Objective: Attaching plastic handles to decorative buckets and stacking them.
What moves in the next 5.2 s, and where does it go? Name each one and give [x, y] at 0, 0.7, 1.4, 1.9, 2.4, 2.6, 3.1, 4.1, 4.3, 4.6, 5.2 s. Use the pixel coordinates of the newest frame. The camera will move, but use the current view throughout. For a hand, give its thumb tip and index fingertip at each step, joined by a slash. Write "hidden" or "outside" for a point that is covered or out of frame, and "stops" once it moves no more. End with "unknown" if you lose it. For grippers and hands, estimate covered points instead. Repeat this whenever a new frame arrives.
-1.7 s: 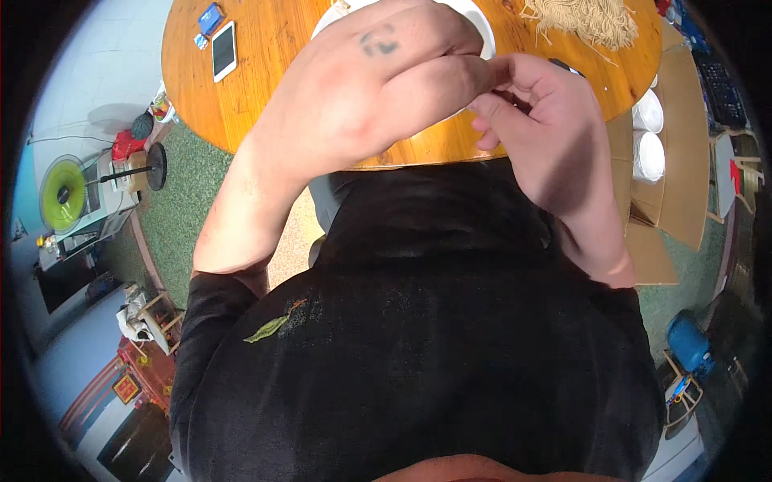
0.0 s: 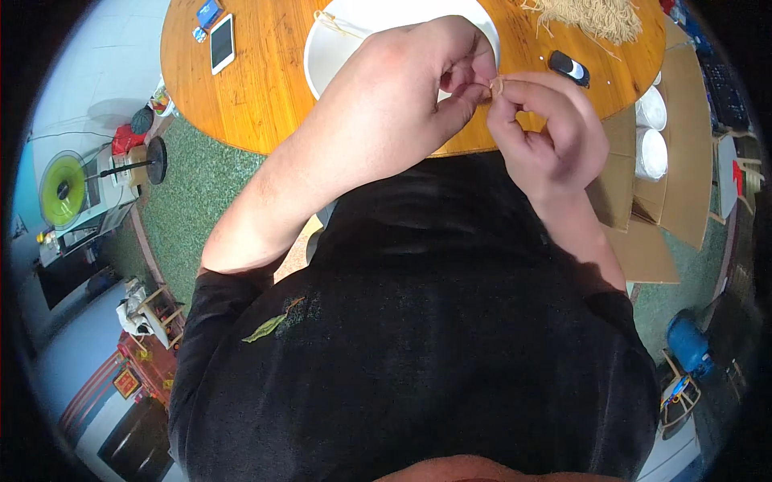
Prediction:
orange Halloween paper bucket: [392, 48] [394, 50] [385, 52] [395, 46] [421, 76] [442, 85] outside hidden hidden hidden hidden
beige twine handle: [495, 87] [490, 87] [479, 86] [462, 97] [450, 17] outside outside hidden hidden hidden hidden
left hand: [473, 92]/[479, 71] [474, 76]/[476, 53] [452, 83]/[460, 57] [434, 94]/[458, 91] [423, 170]/[374, 143] [401, 144]/[309, 125] [397, 67]/[350, 45] [402, 86]/[373, 57] [397, 85]/[370, 57] [403, 82]/[377, 55] [398, 85]/[374, 63]
right hand: [491, 93]/[499, 83] [481, 98]/[490, 93] [483, 102]/[499, 97] [474, 107]/[487, 104] [500, 99]/[522, 33] [566, 125]/[504, 33] outside unknown

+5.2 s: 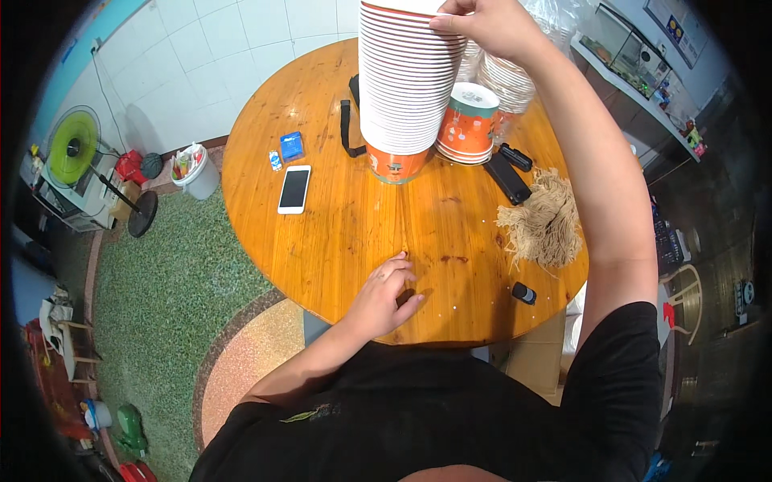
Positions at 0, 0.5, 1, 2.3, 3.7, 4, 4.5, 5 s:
orange Halloween paper bucket: [413, 10] [425, 111] [433, 251] [436, 249] [407, 271] [408, 274] [413, 275] [415, 272]
beige twine handle: hidden hidden hidden [491, 273] [495, 323] [495, 321] stops
left hand: [421, 297]/[412, 278] [418, 297]/[410, 280] [400, 327]/[373, 293] [423, 313]/[425, 293] [394, 290]/[381, 273] [397, 296]/[395, 279] [394, 295]/[396, 282] [411, 304]/[403, 284]
right hand: [441, 25]/[448, 24] outside [454, 306]/[462, 297] [497, 279]/[503, 275] [440, 283]/[441, 281] [450, 281]/[445, 279] stops

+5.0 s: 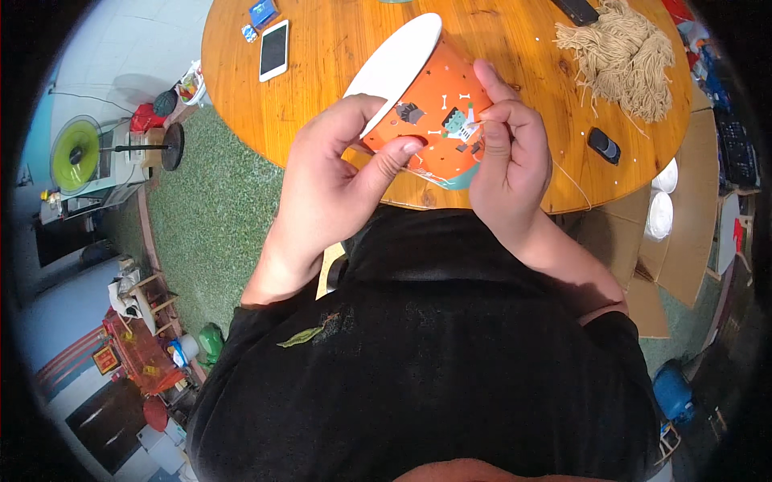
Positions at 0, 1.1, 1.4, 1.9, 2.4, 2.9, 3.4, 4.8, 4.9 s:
orange Halloween paper bucket: [422, 102] [445, 91] [450, 95] [459, 102] [446, 93] [439, 87] [441, 85] [476, 102] [474, 104]
beige twine handle: [567, 178] [577, 162] [584, 173] [589, 198] [519, 176] [486, 143] [483, 144] [509, 164] [506, 163]
left hand: [420, 154]/[402, 123] [484, 186]/[488, 137] [485, 181]/[500, 166] [477, 177]/[489, 165] [466, 132]/[484, 121] [469, 142]/[473, 125] [469, 140]/[470, 135] [490, 168]/[504, 151] [489, 168]/[500, 136]
right hand: [490, 116]/[486, 112] [508, 164]/[505, 160] [508, 183]/[505, 175] [498, 189]/[500, 186] [486, 156]/[486, 154] [479, 153]/[482, 150] [481, 156]/[484, 154] [515, 167]/[512, 161] [515, 162]/[512, 153]

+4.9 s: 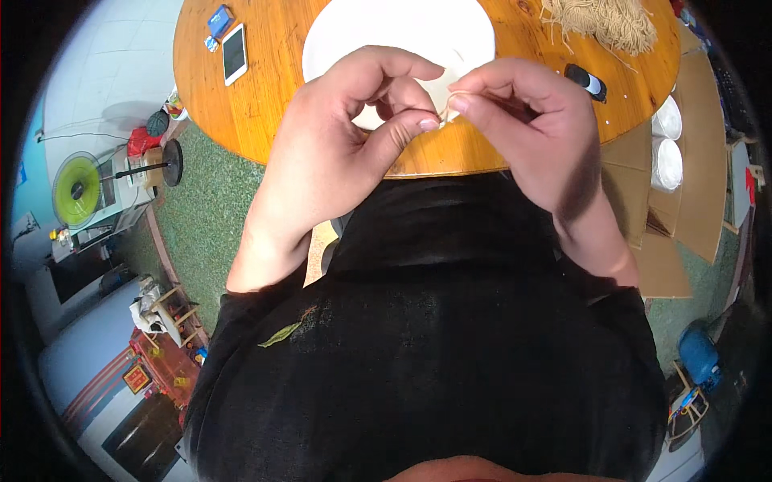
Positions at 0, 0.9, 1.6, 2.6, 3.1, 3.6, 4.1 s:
beige twine handle: [451, 106] [438, 97] [447, 107] [449, 110] [443, 104] [435, 106] [428, 98]
left hand: [431, 115]/[435, 77] [441, 104]/[438, 56] [434, 114]/[436, 62] [432, 127]/[434, 107] [426, 115]/[423, 106] [392, 104]/[389, 103] [368, 115]/[367, 113]
right hand: [462, 103]/[457, 95] [449, 93]/[442, 64] [446, 127]/[456, 110] [463, 114]/[446, 114] [453, 121]/[475, 101] [481, 110]/[493, 109] [493, 89]/[501, 91]

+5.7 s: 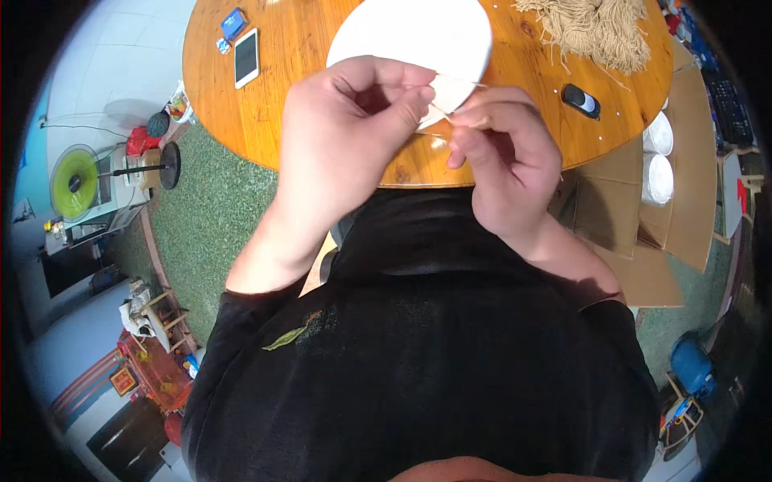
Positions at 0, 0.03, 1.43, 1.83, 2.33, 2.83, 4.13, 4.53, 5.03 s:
orange Halloween paper bucket: [410, 51] [414, 50] [403, 63] [404, 61] [404, 63] [403, 65] [400, 76] [398, 77] [391, 82]
beige twine handle: [442, 111] [443, 115] [484, 83] [503, 103] [495, 117] [482, 124] [481, 125] [480, 126] [471, 121]
left hand: [427, 93]/[426, 84] [429, 97]/[427, 86] [455, 94]/[470, 66] [454, 127]/[478, 88] [459, 126]/[469, 101] [462, 123]/[466, 98] [457, 129]/[468, 101] [460, 126]/[471, 86] [448, 104]/[451, 70]
right hand: [453, 127]/[453, 118] [454, 130]/[454, 122] [472, 106]/[463, 113] [487, 121]/[476, 122] [486, 136]/[485, 131] [493, 126]/[485, 120] [477, 132]/[477, 129] [470, 141]/[476, 140] [474, 135]/[487, 132]

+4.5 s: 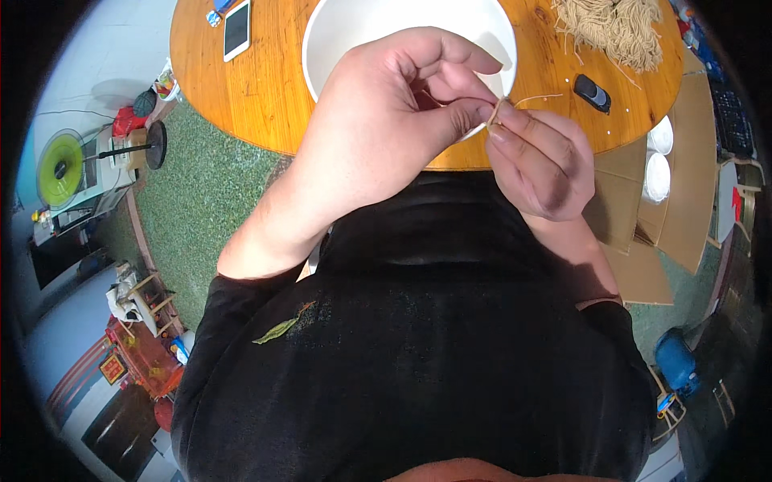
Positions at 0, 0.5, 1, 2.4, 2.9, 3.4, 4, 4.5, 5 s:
orange Halloween paper bucket: [409, 51] [401, 55] [397, 46] [358, 34] [349, 19] [358, 8] [382, 33] [384, 42] [389, 36]
beige twine handle: [497, 111] [488, 104] [477, 107] [408, 104] [365, 36] [443, 13] outside [417, 8] [428, 4]
left hand: [476, 109]/[491, 67] [466, 84]/[470, 47] [436, 73]/[440, 52] [280, 82]/[284, 76] [343, 103]/[305, 72] [376, 64]/[374, 44] [346, 48]/[353, 25] [350, 68]/[365, 52] [412, 69]/[376, 47]
right hand: [482, 125]/[493, 126] [488, 120]/[505, 118] [502, 133]/[516, 123] [533, 150]/[533, 144] [546, 92]/[510, 100] [469, 38]/[440, 45] [501, 64]/[458, 61] [469, 83]/[441, 81] [468, 75]/[442, 82]

